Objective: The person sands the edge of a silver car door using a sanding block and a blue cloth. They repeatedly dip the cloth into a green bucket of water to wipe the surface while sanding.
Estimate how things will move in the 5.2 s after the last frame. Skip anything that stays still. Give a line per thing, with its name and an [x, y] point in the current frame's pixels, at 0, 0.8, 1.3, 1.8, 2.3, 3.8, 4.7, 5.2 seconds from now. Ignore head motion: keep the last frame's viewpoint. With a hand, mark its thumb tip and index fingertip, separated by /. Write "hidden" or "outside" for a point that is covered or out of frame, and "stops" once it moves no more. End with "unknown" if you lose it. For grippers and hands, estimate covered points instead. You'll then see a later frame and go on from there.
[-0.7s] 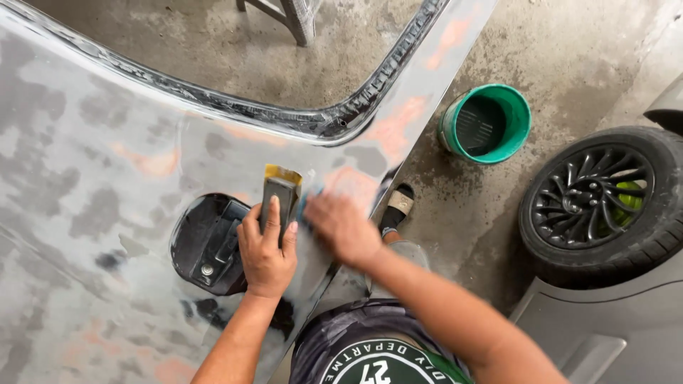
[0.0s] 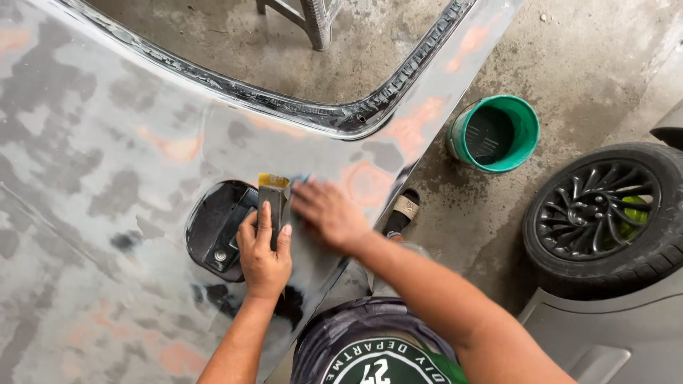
sanding block with yellow sandpaper: [272, 212] [320, 220] [380, 122] [355, 148] [338, 171] [334, 214] [361, 166] [371, 142]
blue cloth: [301, 188] [351, 167] [440, 33] [443, 20] [445, 30] [390, 172] [405, 180] [407, 181]
left hand: [290, 226]/[268, 199] [331, 231]/[325, 202] [397, 132]/[397, 101] [369, 161]/[366, 129] [354, 183]/[349, 151] [345, 228]/[352, 198] [376, 179]/[382, 147] [384, 155]/[391, 123]
right hand: [313, 221]/[292, 197] [359, 188]/[355, 163] [435, 58]/[433, 35] [437, 47]/[436, 24] [436, 51]/[435, 33] [391, 188]/[392, 168] [401, 181]/[409, 162] [403, 180]/[408, 165]

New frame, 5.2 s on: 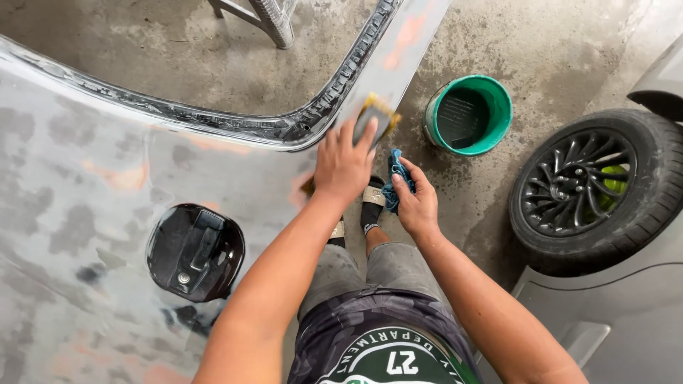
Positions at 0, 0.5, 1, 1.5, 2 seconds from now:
sanding block with yellow sandpaper: [354, 143] [351, 137] [363, 141] [342, 186] [328, 214]
left hand: [370, 156]/[374, 121] [369, 145]/[368, 113] [380, 149]/[385, 116] [357, 192]/[361, 161] [344, 222]/[349, 191]

